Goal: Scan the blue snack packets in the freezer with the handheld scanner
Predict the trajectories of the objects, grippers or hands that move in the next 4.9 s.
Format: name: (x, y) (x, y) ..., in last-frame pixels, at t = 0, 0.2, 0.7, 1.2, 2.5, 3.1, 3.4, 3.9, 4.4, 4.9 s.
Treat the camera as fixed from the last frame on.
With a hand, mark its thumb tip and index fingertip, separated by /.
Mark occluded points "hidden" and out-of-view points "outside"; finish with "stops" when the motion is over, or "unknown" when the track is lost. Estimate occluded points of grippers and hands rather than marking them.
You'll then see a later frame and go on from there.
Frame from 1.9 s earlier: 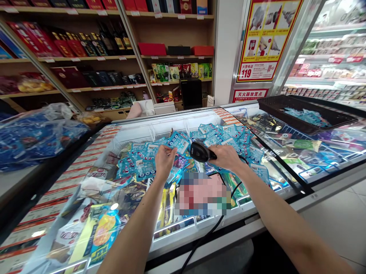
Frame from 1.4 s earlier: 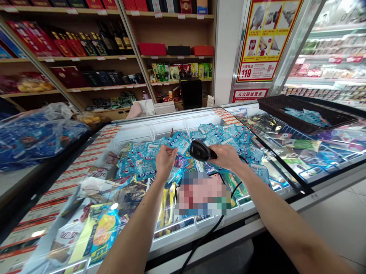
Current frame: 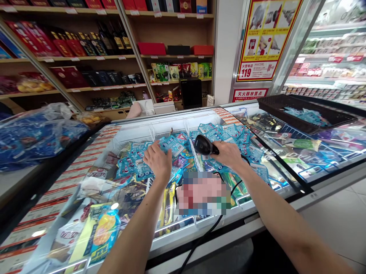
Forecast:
black handheld barcode scanner: (205, 145) (207, 145) (207, 144) (210, 141) (207, 143) (201, 151) (201, 151) (200, 151) (200, 150) (206, 143)
blue snack packet: hidden hidden hidden hidden (180, 148) (176, 144) (177, 144) (177, 144) (177, 144) (167, 148)
left hand: (171, 149)/(161, 141) (185, 155)/(186, 148) (171, 155)/(178, 150) (197, 162)/(203, 153) (183, 152)/(177, 143) (173, 148)/(167, 144) unknown

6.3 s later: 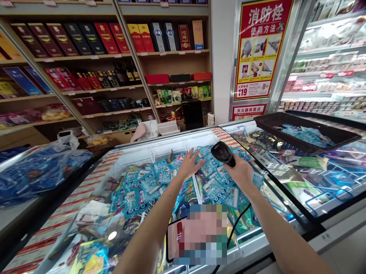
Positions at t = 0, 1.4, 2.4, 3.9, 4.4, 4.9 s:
black handheld barcode scanner: (222, 154) (210, 168) (195, 180) (194, 182) (191, 185) (196, 184)
blue snack packet: hidden (195, 178) (174, 181) (174, 183) (175, 182) (177, 182)
left hand: (203, 162)/(199, 151) (197, 182)/(194, 169) (172, 185)/(172, 175) stops
right hand: (226, 163)/(230, 159) (216, 177)/(218, 169) (206, 189)/(204, 177) (203, 189)/(201, 178) (203, 191)/(202, 183) (205, 191)/(205, 181)

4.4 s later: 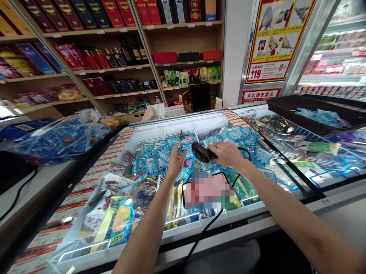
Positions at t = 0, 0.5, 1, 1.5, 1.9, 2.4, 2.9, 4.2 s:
black handheld barcode scanner: (202, 152) (207, 152) (205, 152) (206, 153) (207, 152) (207, 152) (209, 150) (213, 145)
left hand: (188, 152)/(185, 144) (187, 152)/(185, 145) (187, 152)/(185, 145) (187, 152)/(185, 145) (182, 152)/(176, 142) (189, 156)/(191, 149) (181, 154)/(181, 148) (191, 152)/(188, 145)
right hand: (212, 157)/(212, 151) (215, 158)/(214, 151) (214, 159)/(213, 151) (214, 159)/(213, 151) (215, 158)/(214, 151) (215, 159)/(215, 151) (218, 156)/(217, 149) (219, 152)/(220, 145)

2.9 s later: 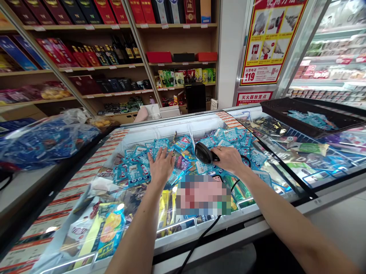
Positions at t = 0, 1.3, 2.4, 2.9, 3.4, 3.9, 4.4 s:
black handheld barcode scanner: (205, 153) (209, 148) (204, 154) (202, 153) (201, 153) (201, 153) (203, 145)
blue snack packet: hidden (186, 152) (182, 149) (182, 148) (182, 148) (182, 148) (174, 147)
left hand: (175, 157)/(176, 151) (186, 155)/(183, 148) (183, 152)/(177, 149) unknown
right hand: (214, 159)/(212, 152) (215, 155)/(216, 147) (213, 159)/(212, 152) (210, 160)/(210, 152) (210, 160)/(210, 152) (209, 159)/(209, 152) (211, 151)/(212, 145)

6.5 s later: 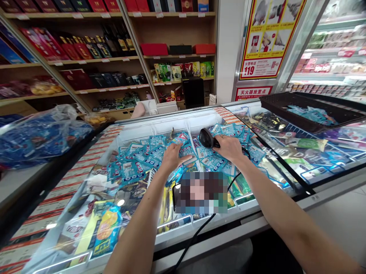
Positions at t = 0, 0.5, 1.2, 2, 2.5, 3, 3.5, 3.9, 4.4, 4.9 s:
black handheld barcode scanner: (208, 139) (206, 140) (200, 147) (200, 147) (208, 136) (209, 135) (208, 136) (207, 137) (207, 137) (204, 140)
blue snack packet: (185, 151) (179, 144) (180, 145) (180, 145) (168, 145) hidden hidden hidden hidden hidden
blue snack packet: hidden hidden hidden hidden hidden hidden (194, 156) (193, 155) (180, 148) (175, 142)
left hand: (190, 156)/(184, 145) (176, 146)/(170, 144) (177, 147)/(175, 145) (178, 147)/(176, 145) (166, 149)/(156, 139) (194, 156)/(203, 151) (192, 156)/(196, 152) (194, 157)/(192, 148) (185, 148)/(178, 146) (176, 144)/(170, 142)
right hand: (214, 147)/(217, 141) (214, 148)/(215, 140) (209, 152)/(209, 145) (208, 153)/(209, 147) (215, 143)/(217, 137) (215, 144)/(218, 137) (214, 143)/(217, 137) (214, 144)/(216, 138) (214, 145)/(215, 139) (212, 147)/(213, 139)

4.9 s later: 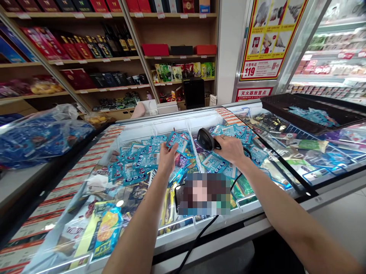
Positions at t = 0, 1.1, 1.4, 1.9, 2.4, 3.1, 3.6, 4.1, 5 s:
black handheld barcode scanner: (207, 140) (203, 145) (202, 147) (202, 147) (202, 147) (205, 144) (210, 139) (211, 138) (208, 140)
blue snack packet: hidden hidden hidden hidden hidden hidden (212, 163) (212, 162) (189, 149)
left hand: (179, 144)/(173, 143) (179, 146)/(172, 143) (181, 147)/(175, 145) (184, 148)/(178, 145) (185, 148)/(178, 145) (179, 147)/(170, 141) (197, 154)/(196, 152) (207, 166)/(212, 163) (191, 151)/(185, 144)
right hand: (215, 147)/(215, 139) (212, 151)/(211, 144) (210, 153)/(210, 146) (210, 153)/(210, 146) (211, 153)/(211, 147) (213, 150)/(213, 143) (217, 146)/(219, 140) (217, 146)/(220, 139) (215, 148)/(217, 142)

